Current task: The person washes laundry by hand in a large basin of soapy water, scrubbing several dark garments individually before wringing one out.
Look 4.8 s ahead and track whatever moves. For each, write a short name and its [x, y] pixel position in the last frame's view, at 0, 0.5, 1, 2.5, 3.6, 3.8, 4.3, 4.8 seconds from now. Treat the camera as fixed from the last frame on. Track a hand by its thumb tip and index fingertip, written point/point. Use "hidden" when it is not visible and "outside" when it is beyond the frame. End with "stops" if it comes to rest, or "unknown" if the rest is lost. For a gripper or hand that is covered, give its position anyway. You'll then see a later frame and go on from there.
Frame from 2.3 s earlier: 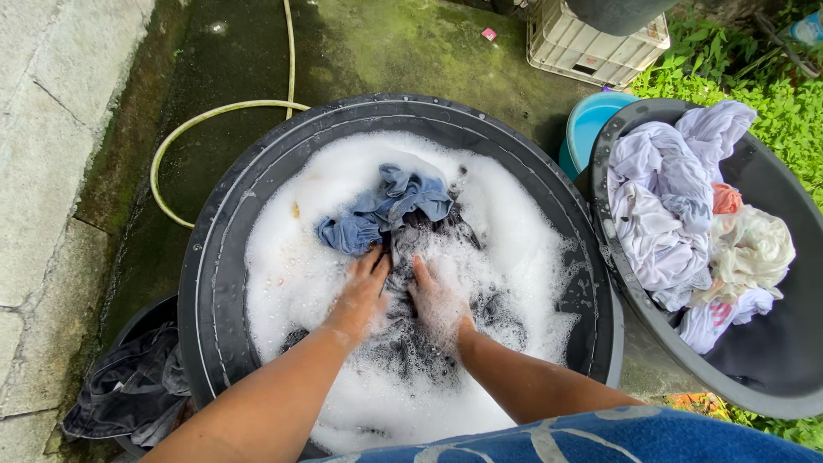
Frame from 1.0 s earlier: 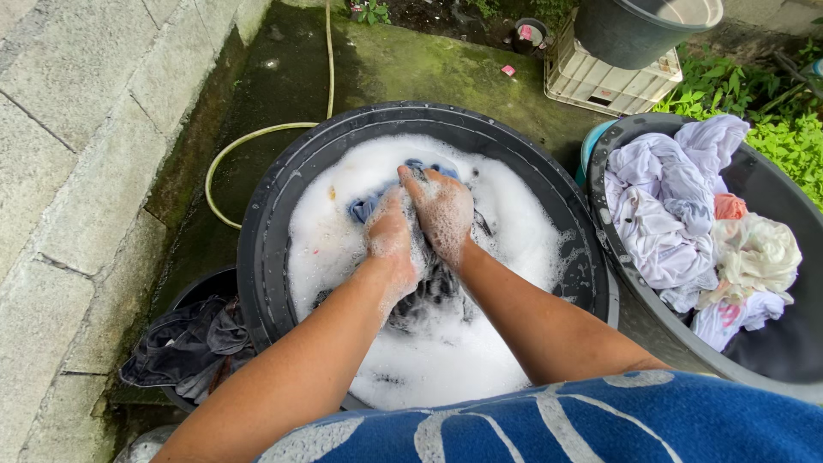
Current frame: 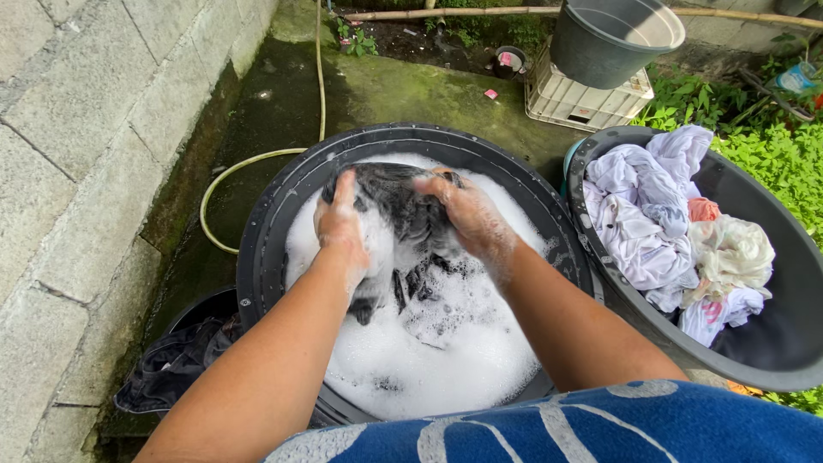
dark grey garment: [401, 212] [429, 213] [401, 228] [342, 257] [358, 315] [342, 314] [340, 304] [339, 303]
left hand: [355, 176]/[342, 197] [413, 165]/[435, 174] [404, 200]/[385, 217] [322, 288]/[316, 263] [326, 315]/[315, 307] [307, 276]/[292, 266] [216, 287]/[210, 292] [296, 395]/[280, 390]
right hand: [418, 183]/[411, 185] [421, 151]/[425, 176] [402, 200]/[402, 209] [354, 312]/[347, 276] [351, 307]/[350, 298] [316, 340]/[319, 294] [330, 354]/[321, 307] [335, 347]/[327, 301]

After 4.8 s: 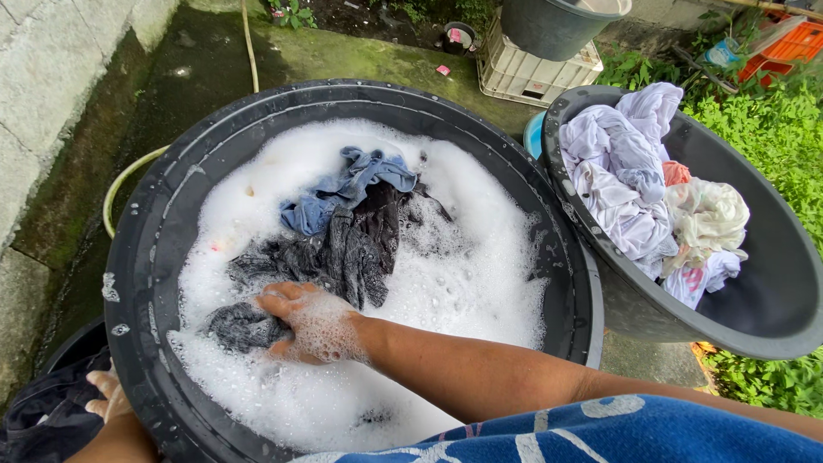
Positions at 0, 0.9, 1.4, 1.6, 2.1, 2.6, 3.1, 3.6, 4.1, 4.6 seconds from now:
dark grey garment: [267, 298] [278, 289] [367, 329] [367, 329] [367, 329] hidden hidden hidden hidden hidden
dark denim jeans: [54, 412] outside outside outside [354, 87] [354, 258] [337, 234] stops
shiny black garment: hidden hidden outside outside outside outside outside outside [3, 420] outside
left hand: [227, 419]/[206, 415] [29, 369]/outside outside unknown
right hand: [271, 357]/[258, 298] [290, 322]/[298, 277] [234, 274]/[260, 165] [178, 149]/[275, 63] [451, 72]/[445, 10] [230, 342]/[203, 214] [25, 334]/outside outside outside outside

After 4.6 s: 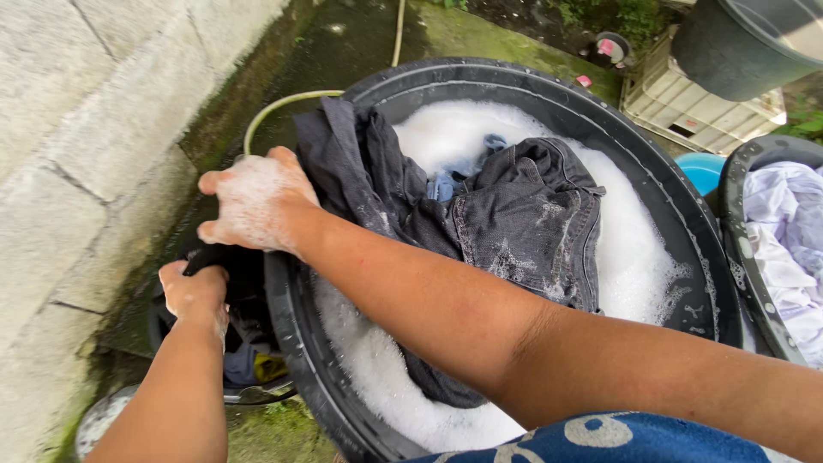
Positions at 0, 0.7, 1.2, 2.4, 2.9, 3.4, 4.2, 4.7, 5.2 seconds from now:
dark denim jeans: [482, 225] [482, 225] [482, 225] [482, 225] [495, 289] [490, 316] [504, 297] [529, 308] [487, 265]
shiny black garment: [219, 277] [466, 15] [737, 19] [577, 176] [581, 189] [635, 171] stops
right hand: [210, 232]/[218, 196] outside outside [575, 224]/[618, 190] [575, 247]/[612, 227] [509, 283]/[560, 240] [531, 308]/[551, 279] [623, 296]/[625, 288] [583, 287]/[571, 282]

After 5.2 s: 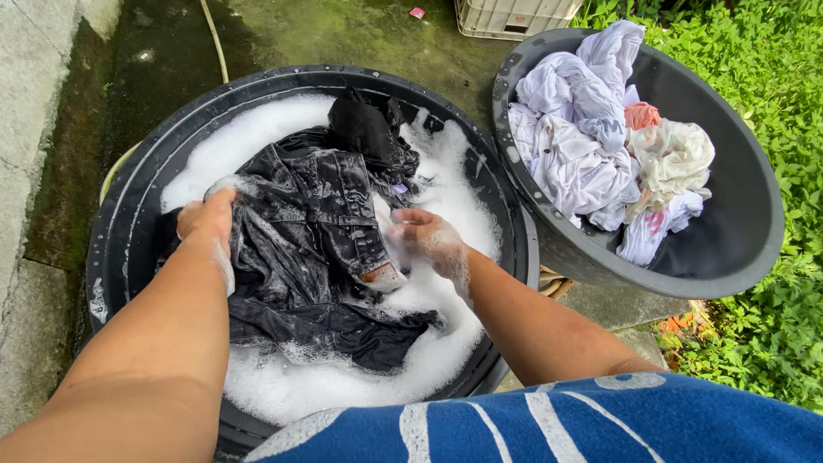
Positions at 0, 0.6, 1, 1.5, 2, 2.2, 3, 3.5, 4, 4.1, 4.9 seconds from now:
dark denim jeans: [309, 244] [295, 243] [290, 237] [288, 228] [295, 221] [293, 218] [314, 226] [331, 228] [336, 145] [309, 186] [346, 246]
left hand: [237, 189]/[211, 201] [228, 199]/[231, 224] [233, 190]/[259, 203] [234, 194]/[193, 205] [347, 319]/[308, 228] [343, 294]/[313, 217] [352, 314]/[352, 274] [332, 244]/[331, 257] outside outside [305, 237]/[283, 221]
right hand: [398, 229]/[397, 225] [332, 344]/[330, 331] [351, 308]/[355, 299] [375, 226]/[380, 229] [422, 162]/[409, 161] [467, 90]/[461, 98] [391, 230]/[406, 211] [450, 210]/[451, 202] [372, 156]/[348, 156] [365, 88]/[353, 87] [481, 213]/[479, 220]

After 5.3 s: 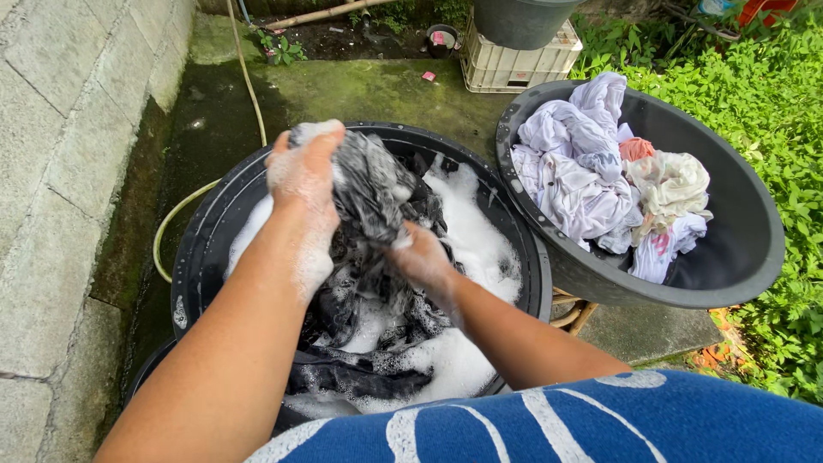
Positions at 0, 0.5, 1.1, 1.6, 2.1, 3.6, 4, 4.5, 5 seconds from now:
dark denim jeans: [366, 212] [392, 205] [378, 174] [385, 249] [415, 229] [398, 181] [383, 200] [388, 191] [392, 208]
left hand: [340, 134]/[295, 132] [363, 166]/[382, 166] [300, 146]/[253, 143] [367, 220]/[366, 227] [402, 171]/[410, 173] [398, 129]/[411, 134] [335, 116]/[342, 135] [357, 116]/[352, 116] [378, 137]/[397, 150]
right hand: [374, 217]/[369, 205] [380, 165]/[366, 150] [478, 96]/[461, 79] [398, 271]/[402, 227] [390, 160]/[397, 149] [387, 128]/[382, 123] [440, 130]/[445, 128] [407, 182]/[405, 187] [377, 186]/[386, 185]

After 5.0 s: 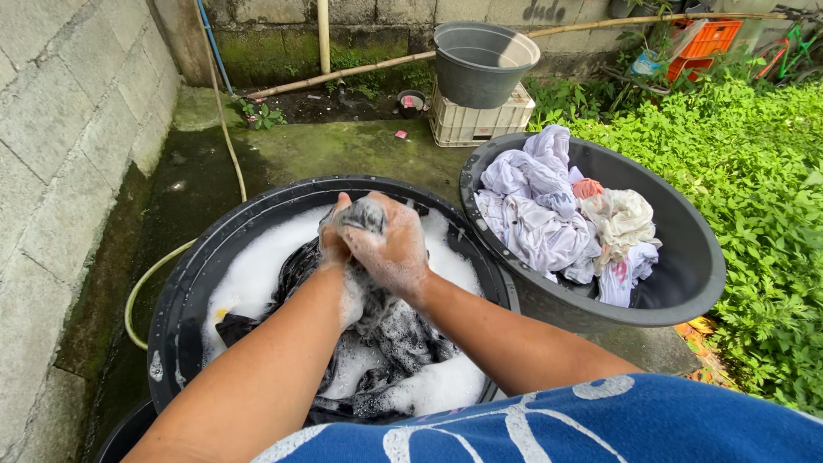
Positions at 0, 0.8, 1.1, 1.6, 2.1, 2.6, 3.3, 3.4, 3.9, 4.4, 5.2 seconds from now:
dark denim jeans: [366, 251] [364, 203] [364, 256] [369, 268] [371, 263] [373, 218] [394, 263] [399, 221] [381, 262] [371, 266] [379, 223]
left hand: [350, 187]/[369, 197] [307, 144]/[368, 152] [337, 212]/[376, 212] [343, 242]/[333, 257] [345, 218]/[358, 235] [332, 146]/[370, 161] [378, 173]/[400, 192] [363, 141]/[390, 159] [368, 219]/[362, 238] [346, 181]/[350, 190] [338, 200]/[378, 197]
right hand: [350, 232]/[358, 230] [448, 192]/[420, 220] [398, 199]/[384, 195] [409, 185]/[406, 186] [353, 182]/[349, 198] [409, 221]/[387, 238] [404, 189]/[389, 207] [443, 199]/[423, 207] [377, 202]/[375, 196] [411, 274]/[421, 237] [413, 168]/[377, 184]

